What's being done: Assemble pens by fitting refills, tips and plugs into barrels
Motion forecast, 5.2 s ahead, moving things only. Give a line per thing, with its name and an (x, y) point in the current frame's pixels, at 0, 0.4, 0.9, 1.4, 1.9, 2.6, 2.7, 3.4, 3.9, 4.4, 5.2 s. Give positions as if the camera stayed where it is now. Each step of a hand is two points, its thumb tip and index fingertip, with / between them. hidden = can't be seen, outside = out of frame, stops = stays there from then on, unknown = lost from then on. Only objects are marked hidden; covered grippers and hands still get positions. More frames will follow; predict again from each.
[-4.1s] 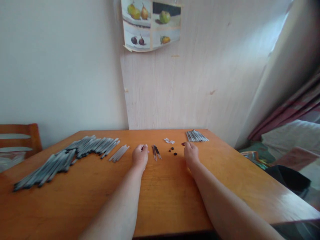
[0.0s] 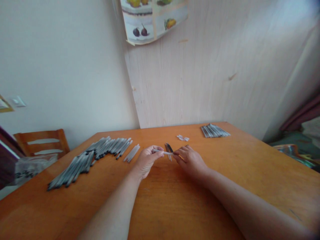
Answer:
black ink refill: (171, 149) (171, 149) (172, 152) (174, 152) (174, 152) (175, 151) (176, 152) (181, 156) (179, 158) (181, 157) (173, 156)
left hand: (163, 152)/(163, 150) (165, 152)/(166, 150) (158, 148)/(159, 150) (158, 149)/(159, 151) (160, 150)/(161, 152) (161, 150)/(162, 153) (161, 150)/(161, 153) (162, 151)/(162, 154) (163, 152)/(164, 155) (164, 153)/(165, 156) (162, 150)/(164, 150)
right hand: (175, 156)/(174, 157) (173, 157)/(172, 159) (179, 157)/(176, 156) (180, 157)/(181, 160) (179, 156)/(181, 158) (183, 157)/(185, 158) (184, 157)/(185, 158) (190, 162)/(191, 162) (185, 160)/(188, 162) (189, 162)/(190, 163) (176, 162)/(177, 164)

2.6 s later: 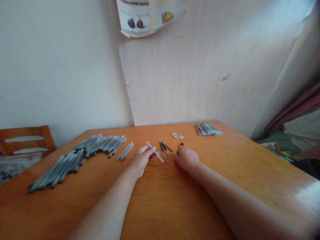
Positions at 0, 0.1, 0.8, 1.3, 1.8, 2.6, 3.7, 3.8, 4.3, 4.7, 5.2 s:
translucent pen barrel: (155, 152) (155, 152) (156, 153) (157, 154) (157, 155) (157, 151) (157, 161) (158, 161) (158, 164) stops
black ink refill: (170, 149) (171, 150) (175, 154) (174, 156) (176, 155) (167, 154) (179, 136) (181, 137) (181, 144) (180, 146) (177, 149)
left hand: (156, 148)/(156, 151) (156, 148)/(156, 151) (157, 149)/(157, 152) (158, 150)/(159, 153) (158, 151)/(159, 154) (156, 147)/(159, 148) (162, 155)/(166, 157) (162, 157)/(166, 157) (164, 160)/(167, 161) (165, 161)/(168, 163) (166, 163)/(168, 165)
right hand: (178, 155)/(179, 156) (179, 155)/(180, 156) (184, 160)/(185, 160) (180, 158)/(182, 160) (183, 160)/(184, 161) (171, 160)/(171, 162) (190, 136)/(195, 137) (191, 136)/(195, 137) (191, 138)/(192, 134) (188, 139)/(189, 135) (185, 140)/(188, 135)

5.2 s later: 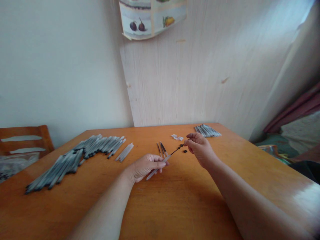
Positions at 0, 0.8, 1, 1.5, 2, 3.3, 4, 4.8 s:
black ink refill: (177, 150) (169, 155) hidden hidden hidden hidden hidden hidden
small black pen plug: (186, 151) (186, 151) (186, 151) (186, 151) (186, 151) (191, 151) (184, 148) (173, 155)
right hand: (185, 141)/(188, 137) (171, 154)/(170, 154) (174, 155)/(169, 152) (177, 152)/(173, 149) (191, 150)/(187, 148) (194, 150)/(192, 151) (185, 145)/(186, 146) (173, 152)/(174, 153)

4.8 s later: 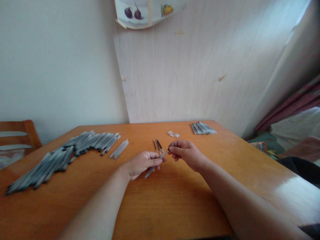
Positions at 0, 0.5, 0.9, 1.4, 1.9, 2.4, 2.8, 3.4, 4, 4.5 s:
left hand: (163, 160)/(165, 163) (163, 161)/(165, 164) (164, 162)/(165, 166) (164, 163)/(164, 166) (164, 163)/(164, 167) (164, 163)/(162, 169) stops
right hand: (170, 149)/(170, 150) (169, 150)/(169, 151) (169, 151)/(169, 152) (169, 151)/(169, 152) (169, 151)/(169, 153) (168, 152)/(169, 155) (167, 150)/(173, 159) (168, 151)/(173, 158) (167, 150)/(172, 158) (169, 151)/(171, 156)

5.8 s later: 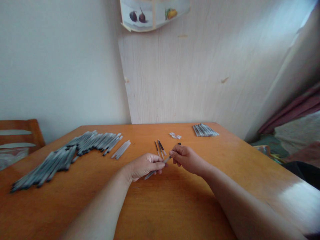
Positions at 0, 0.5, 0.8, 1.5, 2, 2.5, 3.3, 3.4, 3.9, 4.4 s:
translucent pen barrel: (158, 167) (159, 164) (159, 164) (160, 162) (160, 162) (159, 158) (151, 151) (150, 150) stops
small black pen plug: (171, 156) (172, 153) (171, 153) (171, 152) (171, 152) (168, 147) (154, 137) (152, 136) (151, 135) (149, 135)
left hand: (167, 165)/(164, 171) (164, 159)/(166, 167) (165, 161)/(164, 167) (165, 163)/(161, 167) (166, 162)/(161, 166) (165, 158)/(162, 161) (155, 148)/(155, 150) (154, 147)/(154, 148) (153, 146)/(152, 147) (151, 145)/(152, 146)
right hand: (170, 153)/(173, 159) (172, 151)/(174, 155) (171, 150)/(174, 155) (171, 149)/(175, 155) (171, 149)/(175, 155) (178, 142)/(179, 147) (186, 142)/(186, 144) (187, 143)/(186, 144) (185, 145)/(185, 146) (185, 138)/(183, 138)

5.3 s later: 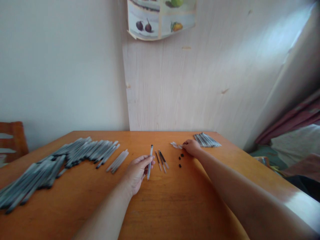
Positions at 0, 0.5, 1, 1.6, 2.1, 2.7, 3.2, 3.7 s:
translucent pen barrel: (150, 162) (150, 162) (148, 157) (145, 155) (149, 157) stops
small black pen plug: (152, 146) (152, 146) (142, 142) (134, 145) (137, 146) stops
small clear pen tip: (181, 147) (183, 148) (178, 149) (161, 169) (161, 169) (162, 167) stops
left hand: (154, 158)/(155, 159) (154, 157)/(155, 159) (150, 153)/(149, 153) (148, 152)/(145, 153) (152, 154)/(149, 155) (153, 154)/(151, 156) stops
right hand: (183, 146)/(183, 147) (186, 147)/(186, 149) (179, 150)/(179, 150) (163, 172)/(165, 171) (162, 170)/(164, 171) (162, 167)/(164, 171) (164, 168)/(164, 171) (165, 168)/(165, 170)

